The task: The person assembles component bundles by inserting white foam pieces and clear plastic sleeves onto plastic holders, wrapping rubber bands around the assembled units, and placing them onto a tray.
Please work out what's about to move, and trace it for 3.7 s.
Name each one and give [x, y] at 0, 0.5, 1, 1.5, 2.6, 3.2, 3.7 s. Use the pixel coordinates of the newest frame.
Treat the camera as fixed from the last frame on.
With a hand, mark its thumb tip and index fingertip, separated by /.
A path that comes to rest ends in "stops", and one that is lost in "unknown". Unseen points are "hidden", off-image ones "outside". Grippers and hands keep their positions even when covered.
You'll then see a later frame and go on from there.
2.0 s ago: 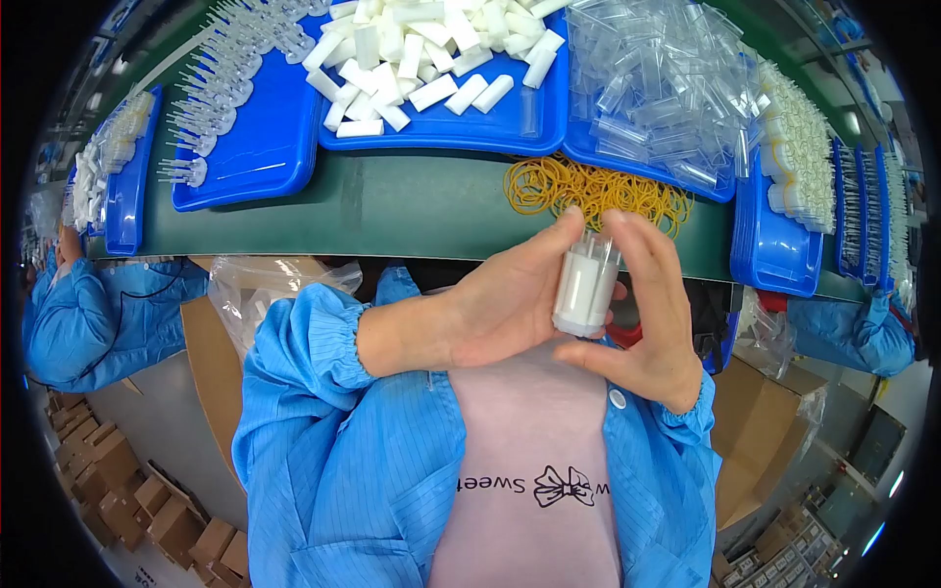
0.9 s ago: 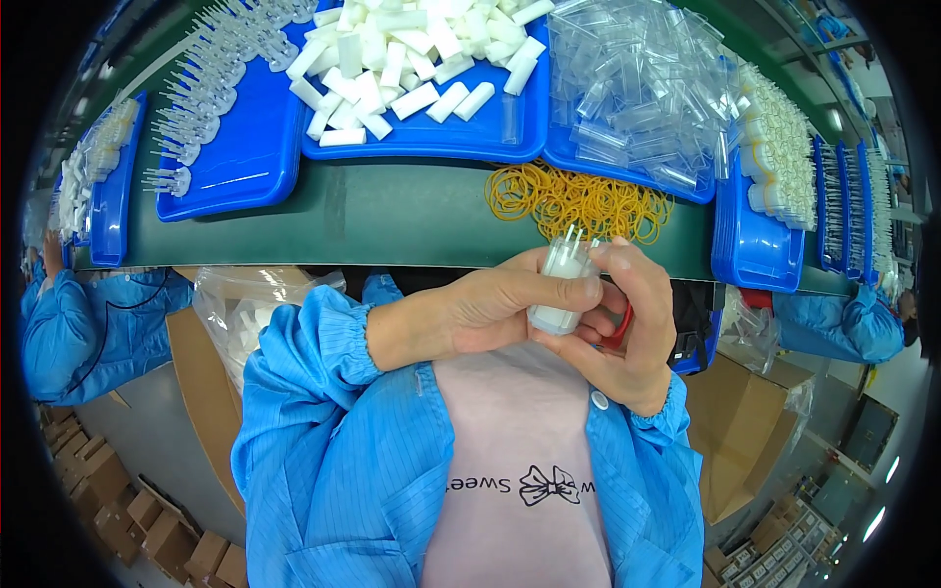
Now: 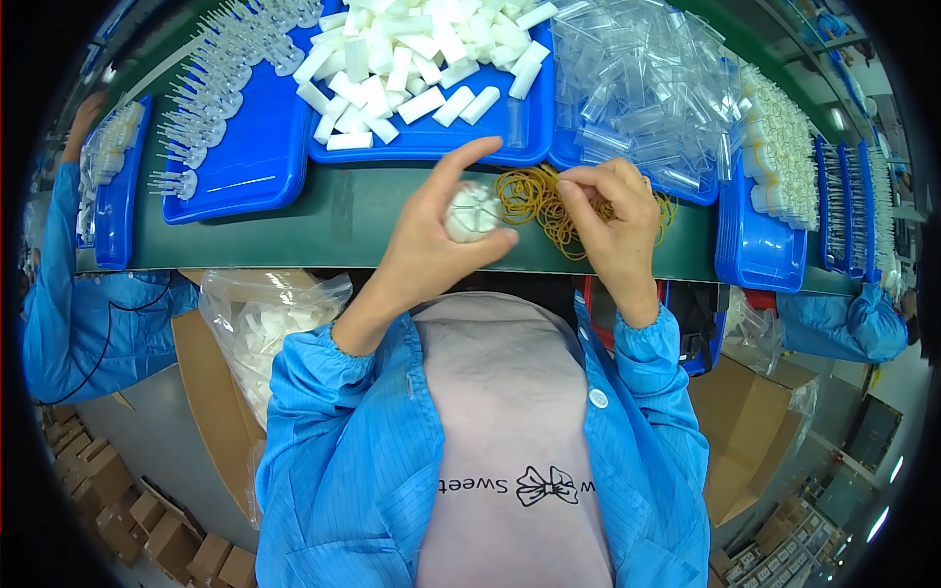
assembled white foam bundle: [472, 212] [536, 230] [489, 203] [502, 250] [503, 274] [525, 278] [758, 252]
yellow rubber band: hidden [554, 185] [550, 255] hidden [488, 261] [506, 271] [758, 252]
left hand: [508, 236]/[498, 159] [533, 236]/[538, 201] [533, 256]/[525, 192] [515, 316]/[540, 259] [470, 269]/[510, 171] [502, 273]/[540, 175] [186, 200]/[265, 141]
right hand: [566, 190]/[568, 187] [614, 174]/[602, 185] [559, 284]/[563, 266] [523, 134]/[495, 197] [534, 315]/[514, 221] [507, 310]/[524, 253] [743, 272]/[784, 264]

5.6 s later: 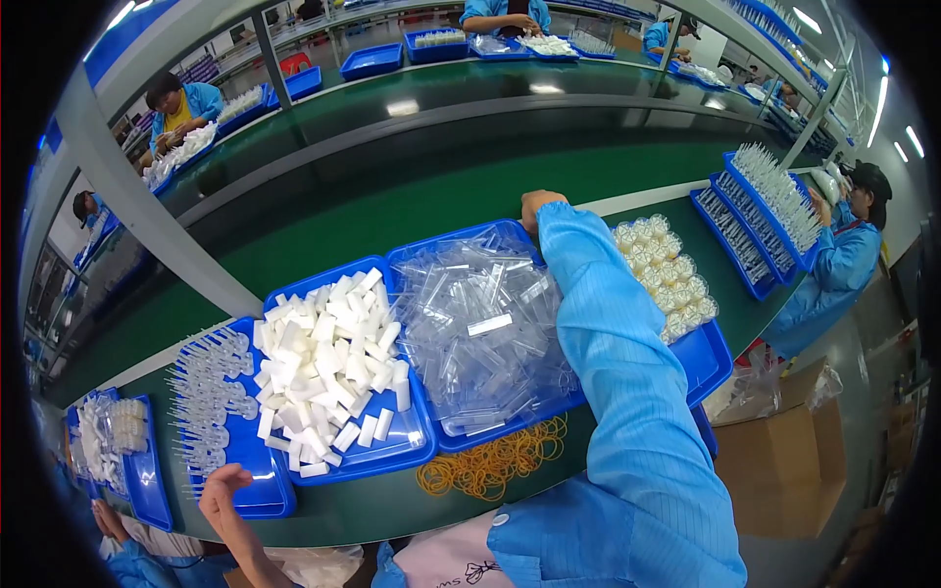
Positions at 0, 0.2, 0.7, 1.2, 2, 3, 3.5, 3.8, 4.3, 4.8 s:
pronged plastic holder: [203, 494] [203, 494] [203, 494] [203, 494] [203, 494] [203, 494] [196, 488] [198, 495] [242, 511] [311, 536]
left hand: [212, 481]/[236, 476] [212, 490]/[233, 482] [208, 507]/[226, 500] [218, 506]/[236, 497] [221, 524]/[239, 512] [230, 465]/[219, 458] [203, 478]/[189, 475] [197, 488]/[184, 480] [247, 517]/[234, 503] [339, 519]/[329, 506]
right hand: [531, 233]/[530, 217] [540, 222]/[535, 204] [548, 205]/[540, 192] [575, 268]/[570, 248] [584, 310]/[593, 299] [486, 464]/[475, 446] [430, 489]/[409, 468] [406, 487]/[372, 480] [373, 509]/[348, 498] [395, 427]/[377, 423]

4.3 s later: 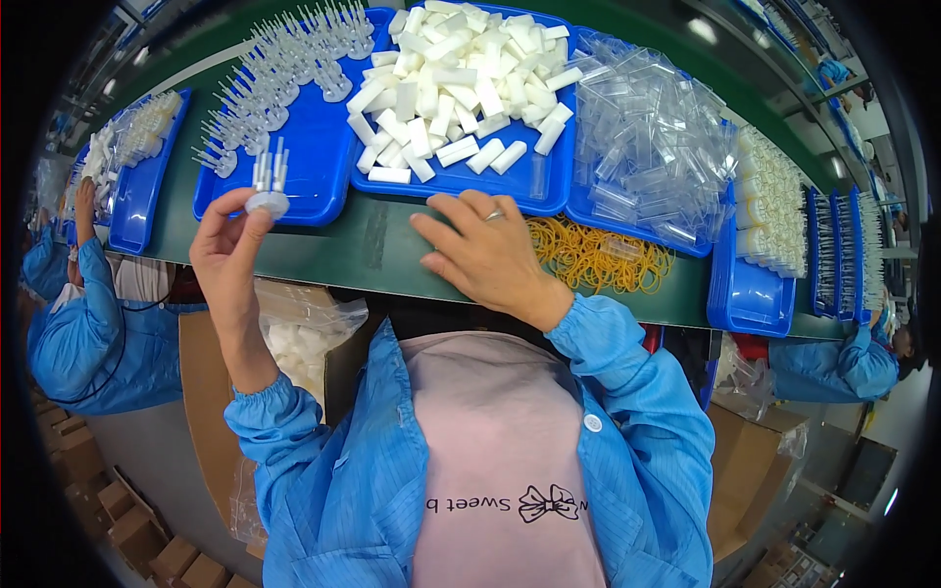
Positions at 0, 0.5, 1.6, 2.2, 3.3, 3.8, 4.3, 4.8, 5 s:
pronged plastic holder: [269, 188] [379, 221] [435, 254] [452, 283] [416, 286] [316, 242] [326, 247] [413, 244] [427, 242]
white foam piece: [509, 157] hidden [499, 191] [524, 228] [466, 284] [384, 205] [391, 212] [442, 232] [445, 234]
white foam piece: [485, 156] [485, 156] [485, 156] [485, 156] [485, 156] [485, 156] [476, 152] [464, 146] [467, 147]
left hand: [262, 211]/[253, 190] [411, 237]/[410, 211] [436, 279]/[443, 262] [446, 313]/[457, 290] [435, 302]/[428, 252] [368, 262]/[357, 228] [358, 255]/[358, 225] [408, 267]/[416, 249] [411, 271]/[420, 254]
right hand: [438, 254]/[422, 223] [514, 172]/[496, 159] [510, 169]/[481, 157] [541, 216]/[532, 203] [481, 264]/[480, 259] [502, 158]/[485, 124] [497, 158]/[484, 145] [480, 119]/[458, 116] [482, 123]/[465, 119]

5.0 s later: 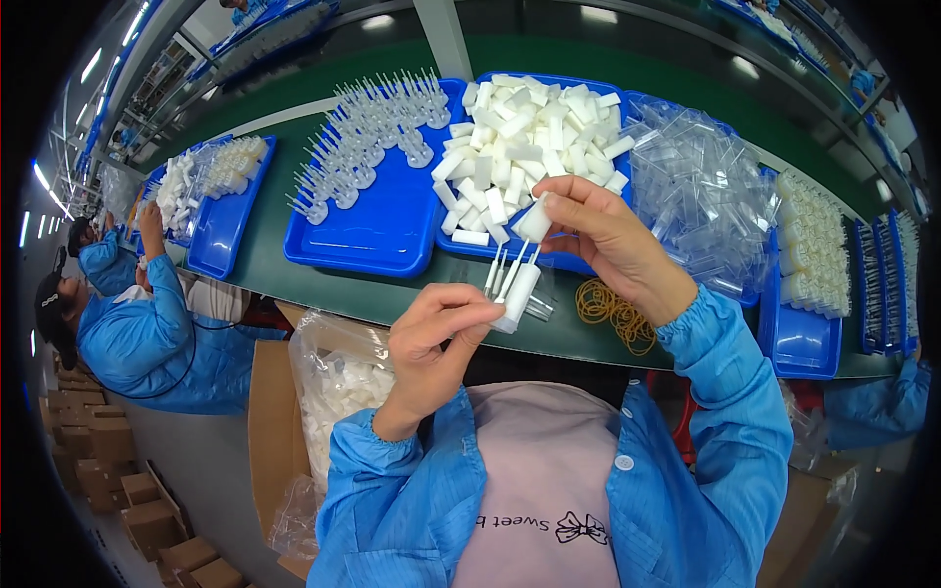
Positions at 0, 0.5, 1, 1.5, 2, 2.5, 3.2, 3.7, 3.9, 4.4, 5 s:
pronged plastic holder: [509, 298] [525, 312] [522, 320] [468, 300] [510, 296] [508, 290] [508, 289] [469, 283] [463, 288] [498, 298] [500, 301]
white foam piece: [519, 293] [542, 314] hidden hidden hidden hidden hidden hidden hidden hidden hidden
white foam piece: [537, 219] [543, 294] [536, 315] hidden hidden hidden hidden hidden hidden hidden hidden
white foam piece: [526, 221] [526, 221] [526, 221] [521, 229] [531, 214] [529, 213] [515, 270] [479, 271] [473, 275] hidden hidden
white foam piece: hidden hidden hidden hidden hidden hidden hidden [502, 203] [500, 211] [525, 233] [515, 251]
left hand: [489, 323]/[497, 308] [507, 327]/[516, 299] [502, 333]/[489, 284] [453, 322]/[451, 302] [495, 315]/[503, 299] [494, 313]/[502, 294] [498, 314]/[501, 289] [457, 300]/[451, 277] [448, 304]/[447, 281] [476, 314]/[485, 296] [484, 325]/[495, 307]
right hand: [548, 198]/[534, 193] [553, 276]/[553, 274] [542, 291]/[546, 291] [533, 228]/[531, 220] [514, 199]/[502, 203] [513, 200]/[504, 205] [510, 246]/[504, 246] [499, 215]/[502, 200] [496, 226]/[504, 206] [529, 212]/[518, 223] [519, 229]/[519, 232]

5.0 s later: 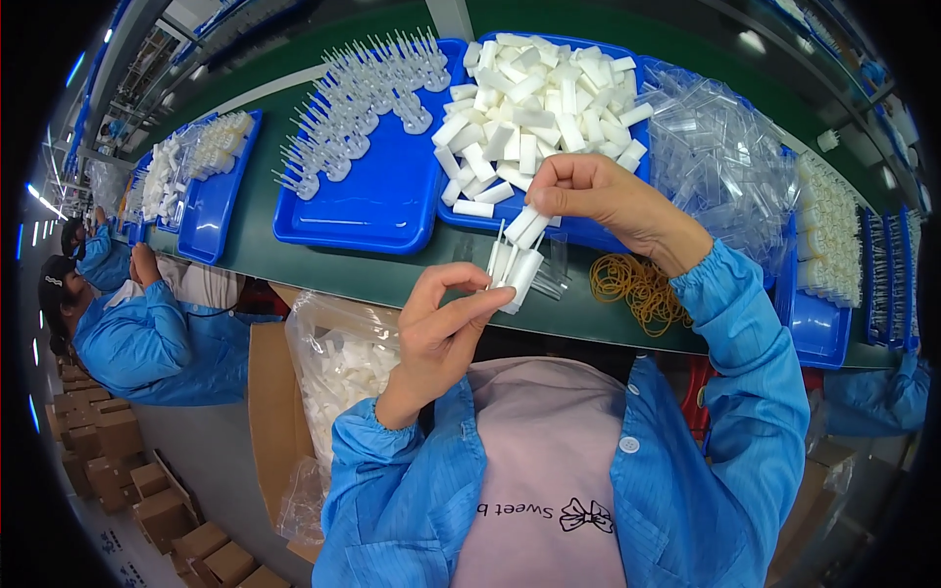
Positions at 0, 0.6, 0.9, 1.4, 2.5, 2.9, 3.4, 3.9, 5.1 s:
pronged plastic holder: [510, 282] [521, 296] [502, 273] [507, 281] [529, 304] [523, 300] [495, 278] [553, 301] [570, 305]
white foam piece: [526, 226] [522, 281] [502, 260] hidden hidden hidden hidden hidden hidden
white foam piece: hidden [535, 216] [535, 216] [536, 213] [527, 290] hidden hidden hidden hidden
clear plastic sleeve: hidden hidden hidden hidden hidden [619, 212] [591, 213] [631, 252] [636, 302]
left hand: [492, 307]/[505, 290] [501, 306]/[483, 264] [482, 294]/[480, 275] [481, 296]/[487, 279] [504, 324]/[491, 294] [536, 327]/[504, 240] [493, 299]/[472, 239] [541, 334]/[520, 261] [559, 325]/[544, 295]
right hand: [531, 203]/[531, 206] [521, 262]/[527, 268] [536, 197]/[534, 189] [541, 205]/[534, 208] [527, 295]/[538, 290] [529, 314]/[531, 290] [604, 213]/[595, 204] [605, 262]/[601, 227] [637, 307]/[634, 289]

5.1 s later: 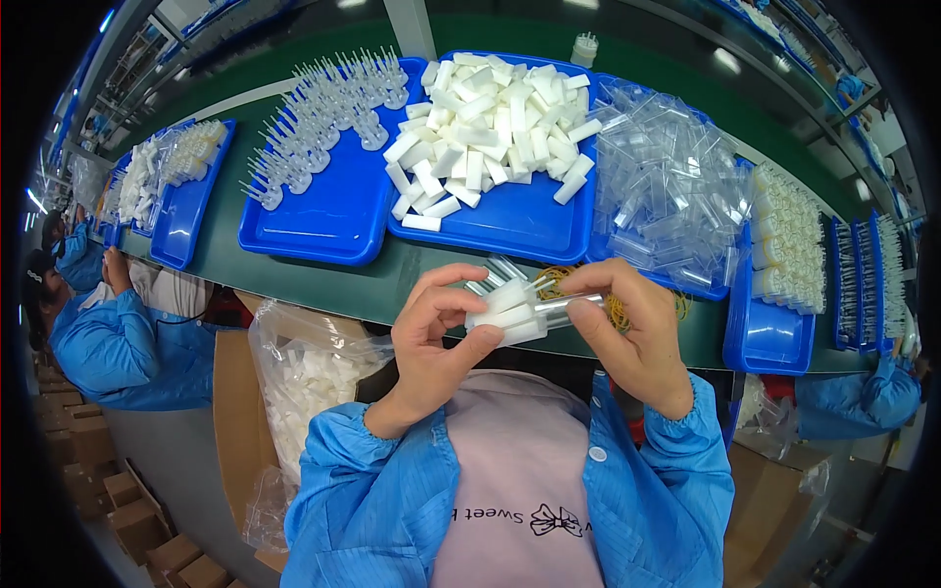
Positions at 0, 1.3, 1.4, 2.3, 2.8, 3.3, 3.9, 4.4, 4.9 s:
pronged plastic holder: [507, 313] [517, 323] [517, 325] [518, 340] [517, 342] [513, 330] [535, 312] [538, 315] [532, 324]
clear plastic sleeve: [565, 309] [555, 312] [556, 314] [553, 333] [556, 337] [552, 308] [555, 273] [547, 290] [541, 299]
left hand: [497, 333]/[482, 304] [514, 351]/[512, 311] [515, 353]/[514, 313] [511, 353]/[519, 322] [508, 356]/[517, 327] [508, 337]/[500, 276] [524, 308]/[546, 283] [521, 306]/[550, 290] [539, 326]/[554, 290]
right hand: [569, 314]/[566, 296] [570, 318]/[578, 299] [570, 319]/[578, 300] [561, 345]/[573, 323] [566, 340]/[567, 314] [546, 317]/[548, 273] [548, 350]/[570, 237] [528, 354]/[539, 234] [530, 359]/[537, 249]

